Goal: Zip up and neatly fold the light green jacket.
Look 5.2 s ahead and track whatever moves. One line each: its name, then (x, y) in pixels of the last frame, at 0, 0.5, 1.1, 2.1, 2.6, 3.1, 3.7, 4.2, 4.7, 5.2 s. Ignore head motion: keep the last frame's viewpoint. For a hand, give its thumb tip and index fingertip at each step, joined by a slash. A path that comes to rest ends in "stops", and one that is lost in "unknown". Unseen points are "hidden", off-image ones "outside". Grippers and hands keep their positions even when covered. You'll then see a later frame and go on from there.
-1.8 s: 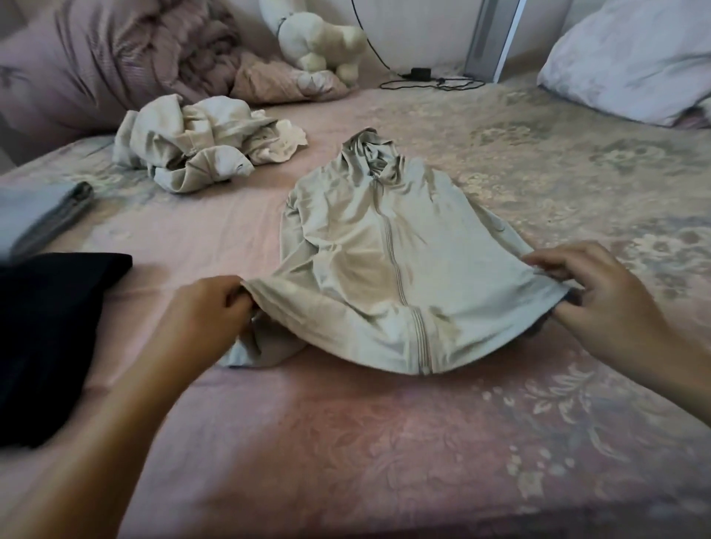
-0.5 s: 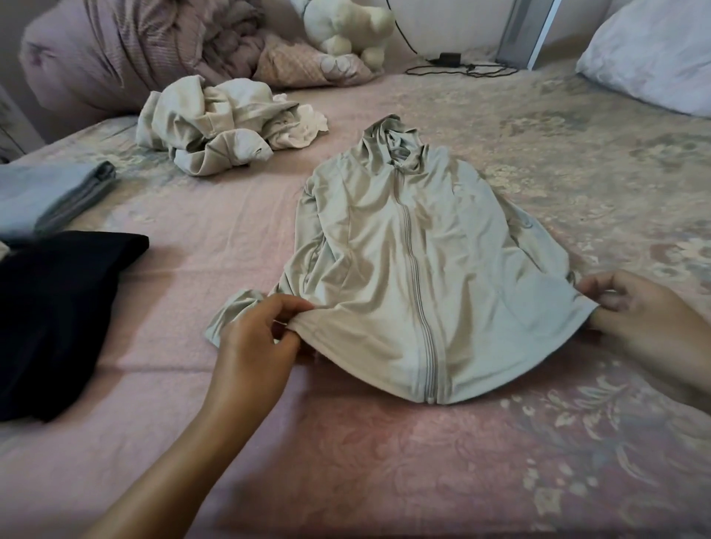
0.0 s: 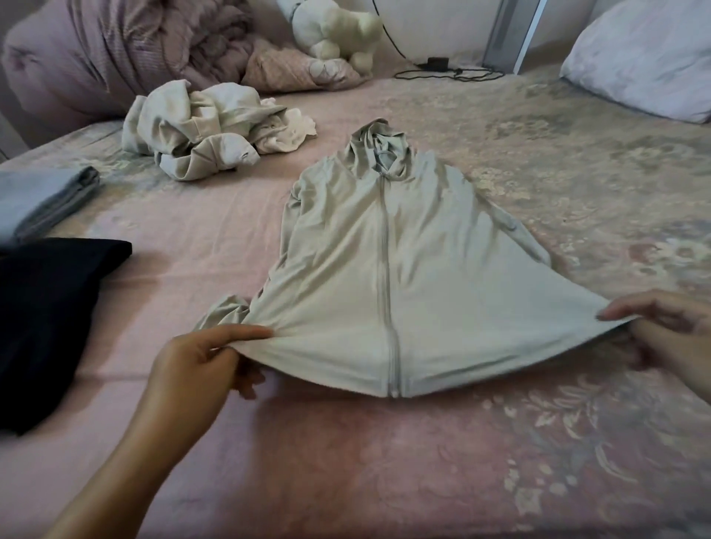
light green hooded jacket: (389, 272) (399, 276) (384, 274) (439, 114) (569, 7) outside outside outside (598, 35) outside
left hand: (230, 356)/(279, 338) (434, 318)/(421, 268) (509, 336)/(485, 316) outside outside outside outside outside outside outside
right hand: (620, 326)/(591, 326) (568, 279)/(556, 270) (654, 246)/(643, 250) outside outside outside outside outside outside outside

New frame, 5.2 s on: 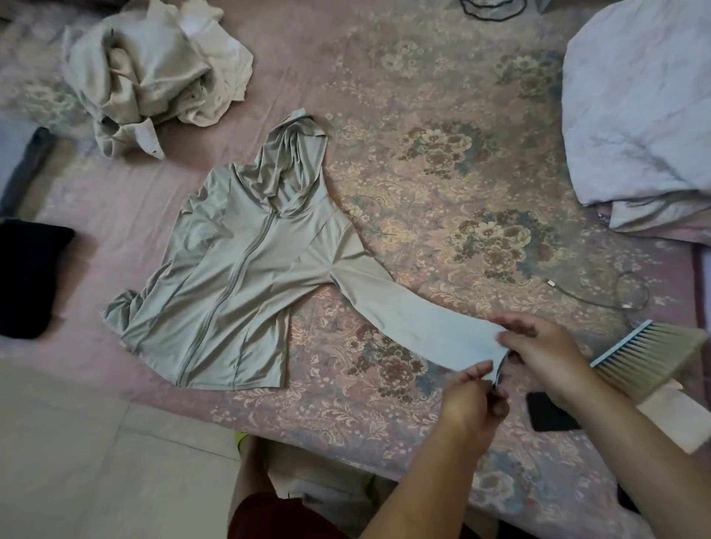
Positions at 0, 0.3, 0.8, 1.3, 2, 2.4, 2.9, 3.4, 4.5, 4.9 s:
light green hooded jacket: (242, 278) (198, 261) (212, 259) (250, 277) (278, 302) (266, 292) (215, 280) (258, 290) (100, 280) (90, 281)
left hand: (487, 397)/(496, 373) (351, 315)/(352, 287) (163, 297)/(167, 292) (230, 369)/(234, 385) (281, 398)/(282, 414) (146, 315)/(126, 304) (15, 288)/(3, 288) (166, 321)/(172, 311) outside outside
right hand: (500, 336)/(490, 321) (321, 253)/(314, 243) (160, 271)/(166, 262) (275, 355)/(275, 363) (339, 393)/(338, 402) (253, 345)/(268, 328) (204, 318)/(219, 306) (181, 337)/(207, 315) (31, 286)/(27, 282) (18, 288)/(14, 293)

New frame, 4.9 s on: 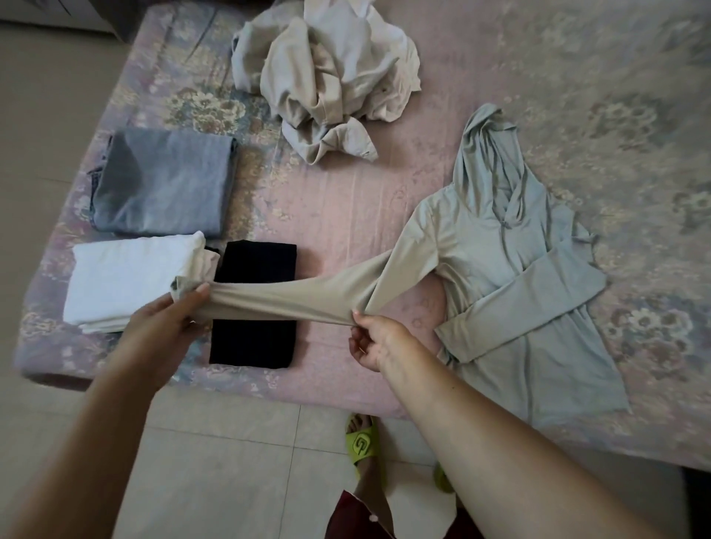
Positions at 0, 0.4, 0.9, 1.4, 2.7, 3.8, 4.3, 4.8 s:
light green hooded jacket: (517, 295) (505, 291) (498, 283) (507, 281) (508, 295) (504, 302) (514, 297) (502, 292)
left hand: (206, 289)/(220, 292) (131, 272)/(141, 303) (122, 258)/(133, 289) (181, 252)/(194, 272) (436, 369)/(419, 358) (422, 405)/(407, 403) (505, 331)/(504, 335) (532, 335)/(519, 334)
right hand: (345, 313)/(352, 319) (364, 273)/(349, 294) (381, 263)/(372, 267) (393, 294)/(384, 297) (666, 366)/(657, 368) (663, 405)/(656, 404) (587, 345)/(577, 349) (595, 355)/(609, 360)

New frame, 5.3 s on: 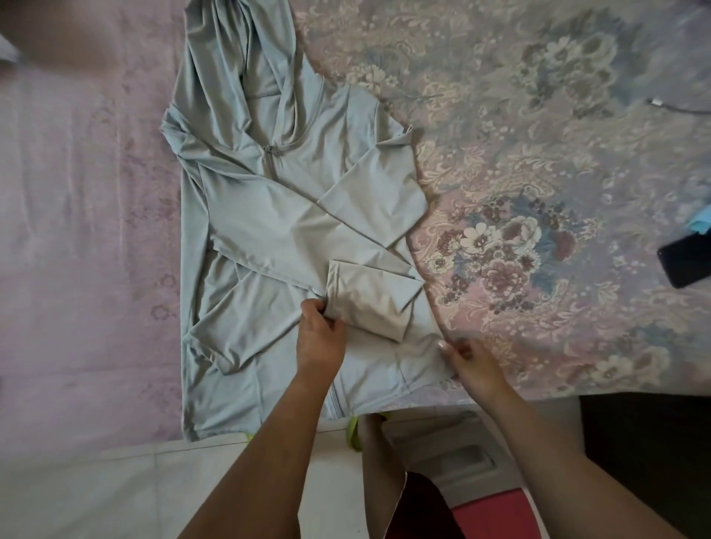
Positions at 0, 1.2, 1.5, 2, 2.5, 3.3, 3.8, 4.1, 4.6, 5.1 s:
light green hooded jacket: (298, 239) (301, 247) (301, 244) (306, 244) (303, 245) (303, 241) (300, 188) (292, 171) (299, 221) (307, 249)
left hand: (338, 319)/(325, 309) (188, 361)/(186, 374) (182, 386)/(183, 396) (177, 384)/(176, 387) (183, 365)/(173, 344) (278, 173)/(260, 140) (280, 179)/(264, 141) (278, 176)/(264, 140) (273, 164)/(258, 141) (177, 118)/(177, 131)
right hand: (436, 342)/(442, 358) (395, 275)/(407, 283) (382, 287)/(398, 291) (410, 301)/(412, 309) (357, 332)/(357, 309) (296, 116)/(296, 81) outside outside (289, 133)/(292, 129) (334, 89)/(349, 88)

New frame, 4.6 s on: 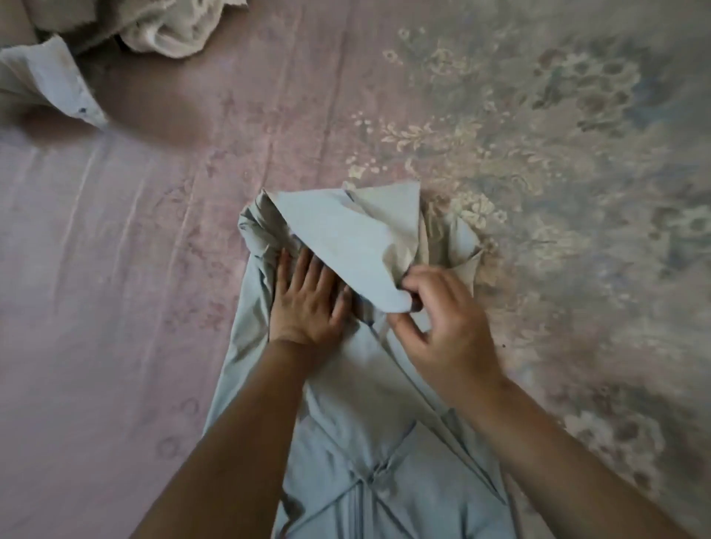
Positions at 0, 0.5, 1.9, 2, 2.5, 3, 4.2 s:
light green hooded jacket: (367, 378) (360, 391) (354, 349) (353, 350) (354, 353) (360, 359) (360, 359)
left hand: (347, 288)/(334, 254) (253, 219)/(249, 230) (329, 250)/(324, 268) (327, 244)/(326, 258) (324, 262)/(327, 282) (349, 306)/(340, 270) (133, 447)/(185, 415)
right hand: (392, 294)/(396, 285) (435, 217)/(450, 216) (374, 263)/(378, 287) (377, 256)/(375, 276) (382, 261)/(380, 273) (369, 305)/(374, 273) outside/(198, 488)

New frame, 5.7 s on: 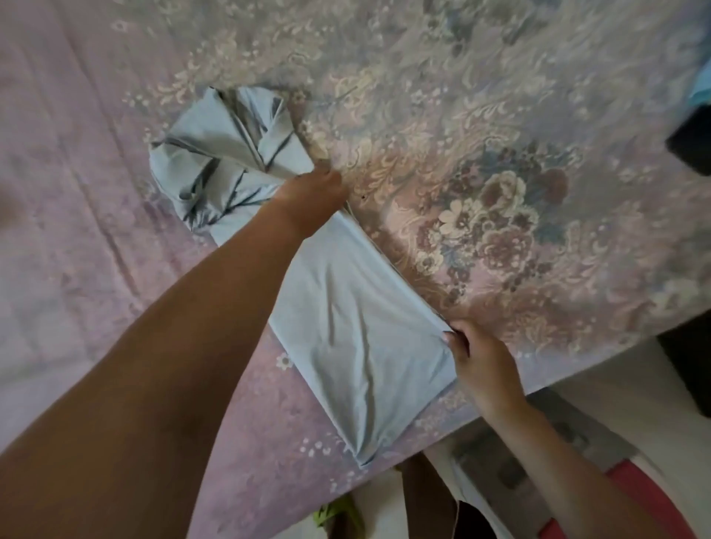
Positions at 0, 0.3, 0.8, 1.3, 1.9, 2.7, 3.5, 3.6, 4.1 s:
light green hooded jacket: (322, 272) (326, 276) (322, 276) (325, 278) (318, 244) (302, 247) (312, 244) (315, 242) (314, 230)
left hand: (318, 189)/(328, 187) (326, 228)/(341, 208) (310, 286)/(295, 253) (290, 274)/(271, 255) (284, 267)/(256, 237) (193, 102)/(192, 106) (251, 66)/(237, 63) (199, 92)/(168, 90) (167, 113)/(159, 109)
right hand: (448, 329)/(447, 324) (447, 318)/(449, 309) (350, 316)/(358, 279) (201, 216)/(198, 161) (243, 86)/(233, 82) (260, 70)/(263, 69) (309, 145)/(323, 136) (275, 111)/(297, 103) (259, 93)/(259, 81)

